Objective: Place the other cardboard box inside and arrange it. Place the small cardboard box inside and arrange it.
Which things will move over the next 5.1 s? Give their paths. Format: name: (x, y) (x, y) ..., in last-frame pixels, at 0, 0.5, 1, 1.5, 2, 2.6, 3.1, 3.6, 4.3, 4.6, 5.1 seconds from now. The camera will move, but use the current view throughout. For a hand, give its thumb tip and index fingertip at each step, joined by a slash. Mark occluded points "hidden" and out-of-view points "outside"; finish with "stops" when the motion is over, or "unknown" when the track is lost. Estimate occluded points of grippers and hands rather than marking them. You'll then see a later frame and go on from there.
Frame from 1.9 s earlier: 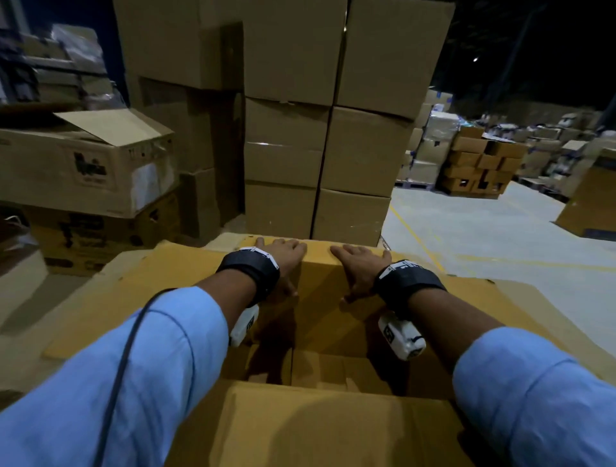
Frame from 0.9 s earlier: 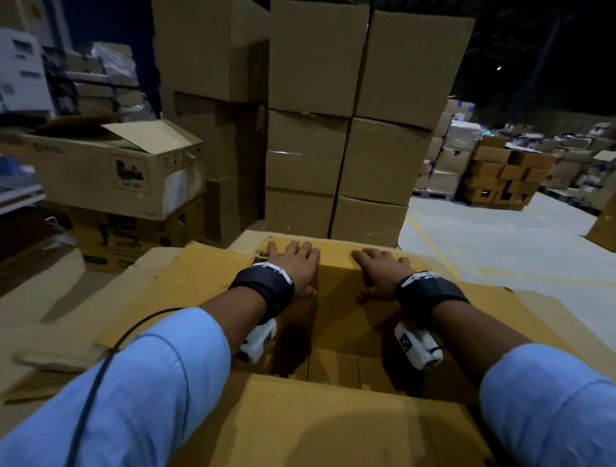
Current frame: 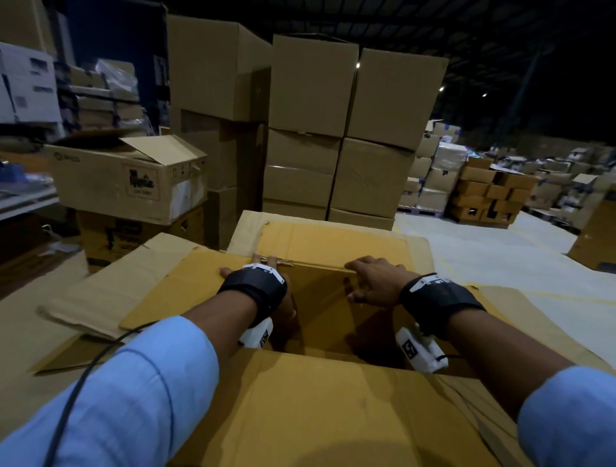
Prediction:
large yellow-brown open cardboard box: (322, 332) (413, 309) stops
beige Pico cardboard box: (130, 180) (130, 180) (130, 180) (130, 180) (130, 180) (130, 180) (130, 180) (130, 180) (123, 176) (99, 141) (111, 133)
left hand: (286, 304)/(275, 268) (320, 266)/(323, 229) (259, 288)/(262, 240) (141, 270)/(156, 227) (5, 335)/(37, 273) outside (32, 212)/(23, 155) (84, 186)/(67, 128) (82, 193)/(70, 146) (48, 157)/(29, 104) (33, 146)/outside
right hand: (349, 296)/(345, 263) (355, 269)/(356, 233) (296, 276)/(302, 230) (174, 265)/(200, 223) (11, 311)/(81, 259) outside/(9, 187) (45, 203)/(70, 148) (107, 186)/(127, 134) (125, 194)/(124, 155) (100, 163)/(94, 111) (114, 162)/(102, 75)

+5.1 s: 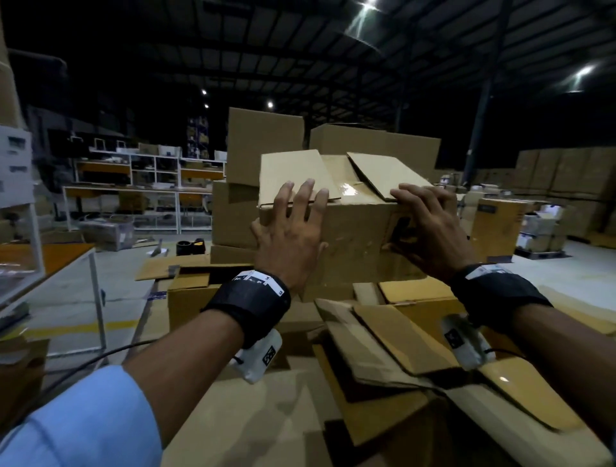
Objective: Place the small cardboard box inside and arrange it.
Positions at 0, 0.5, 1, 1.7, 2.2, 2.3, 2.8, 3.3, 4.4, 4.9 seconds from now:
beige Pico cardboard box: (348, 226) (525, 278) (536, 301) (532, 302) (515, 321) (513, 324) (514, 333) (514, 333) (517, 332) (510, 333)
left hand: (320, 247)/(315, 190) (537, 305)/(519, 249) (571, 321)/(528, 273) (573, 325)/(534, 284) (562, 358)/(520, 314) (559, 376)/(521, 327) (565, 388)/(520, 344) (570, 378)/(522, 339) (522, 348)/(497, 340) (466, 333)/(456, 324)
right hand: (384, 249)/(391, 193) (572, 308)/(586, 245) (578, 327)/(580, 273) (572, 320)/(567, 281) (569, 340)/(553, 314) (570, 337)/(553, 324) (571, 348)/(552, 352) (580, 345)/(550, 337) (532, 336)/(510, 336) (553, 341)/(541, 329)

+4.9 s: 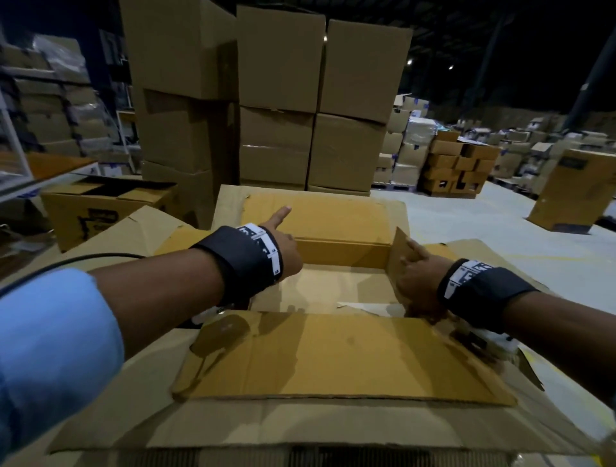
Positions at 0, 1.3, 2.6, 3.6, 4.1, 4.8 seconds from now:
left hand: (266, 276)/(275, 265) (313, 299)/(291, 272) (318, 276)/(312, 257) (329, 313)/(315, 273) (324, 327)/(316, 272) (328, 315)/(321, 278)
right hand: (408, 309)/(412, 293) (372, 312)/(358, 282) (362, 319)/(352, 295) (362, 260)/(372, 284) (323, 274)/(311, 276) (346, 273)/(355, 268)

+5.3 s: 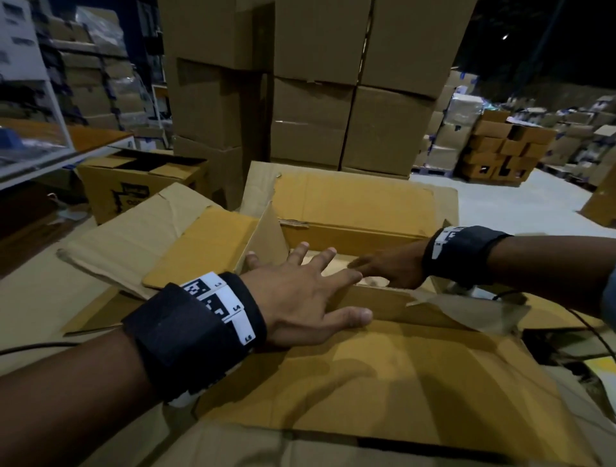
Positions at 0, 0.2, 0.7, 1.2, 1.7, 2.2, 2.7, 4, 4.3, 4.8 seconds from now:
beige Pico cardboard box: (366, 287) (367, 288) (367, 290) (370, 268) (370, 263) (366, 261) stops
left hand: (367, 317)/(363, 274) (368, 319)/(364, 273) (366, 328)/(364, 276) (364, 319)/(358, 273) (360, 299)/(349, 261) (362, 304)/(343, 257) (358, 299)/(337, 255) (339, 287)/(311, 254) (340, 286)/(313, 252) (339, 285)/(315, 248)
right hand: (374, 294)/(350, 277) (372, 316)/(340, 288) (372, 291)/(332, 280) (391, 234)/(362, 211) (382, 253)/(366, 216) (384, 254)/(371, 220) (386, 248)/(369, 220) (476, 248)/(454, 250) (470, 248)/(448, 244) (457, 262)/(450, 247)

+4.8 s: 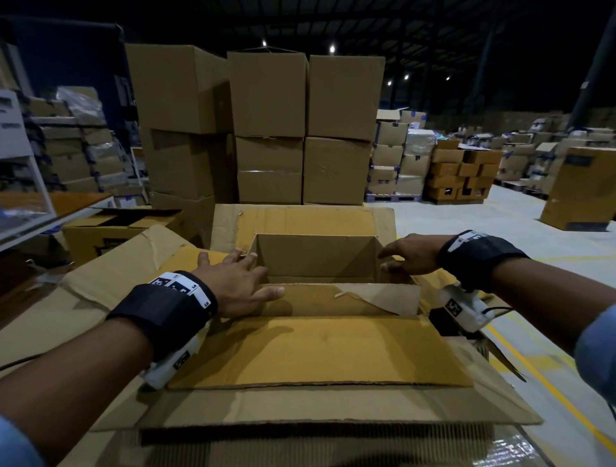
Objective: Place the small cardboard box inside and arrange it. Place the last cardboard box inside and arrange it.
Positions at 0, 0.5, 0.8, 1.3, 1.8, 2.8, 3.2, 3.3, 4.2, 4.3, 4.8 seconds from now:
yellow LuvLap baby wash box: (123, 232) (123, 232) (123, 232) (123, 232) (123, 232) (123, 232) (123, 232) (123, 232) (123, 232) (123, 232) (132, 262)
left hand: (281, 291)/(266, 268) (274, 285)/(262, 265) (277, 284)/(265, 260) (268, 272)/(256, 230) (144, 260)/(146, 203) (26, 234)/(27, 188) outside outside (94, 252)/(87, 213) (101, 251)/(97, 214) (84, 258)/(83, 228)
right hand: (380, 266)/(379, 256) (384, 264)/(383, 255) (381, 263)/(376, 253) (334, 248)/(327, 219) (183, 234)/(196, 188) (62, 215)/(92, 166) (1, 225)/(34, 183) (3, 236)/(34, 193) (112, 256)/(126, 217) (121, 253)/(131, 217) (117, 255)/(124, 227)

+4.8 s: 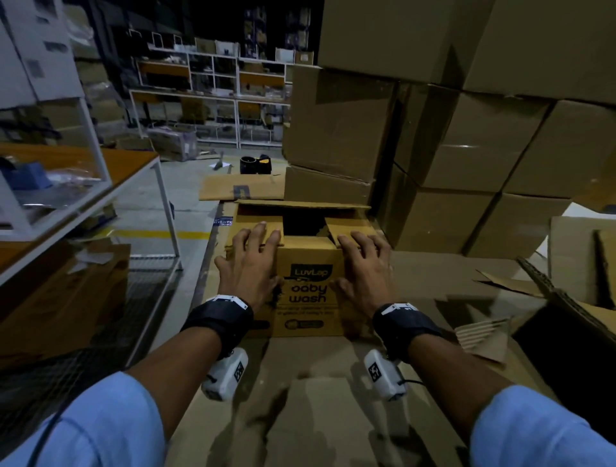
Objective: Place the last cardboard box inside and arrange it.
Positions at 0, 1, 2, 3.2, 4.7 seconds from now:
yellow LuvLap baby wash box: (303, 274) (397, 198) hidden outside outside
left hand: (278, 281)/(275, 233) (263, 207)/outside unknown
right hand: (336, 281)/(344, 236) (524, 240)/outside unknown

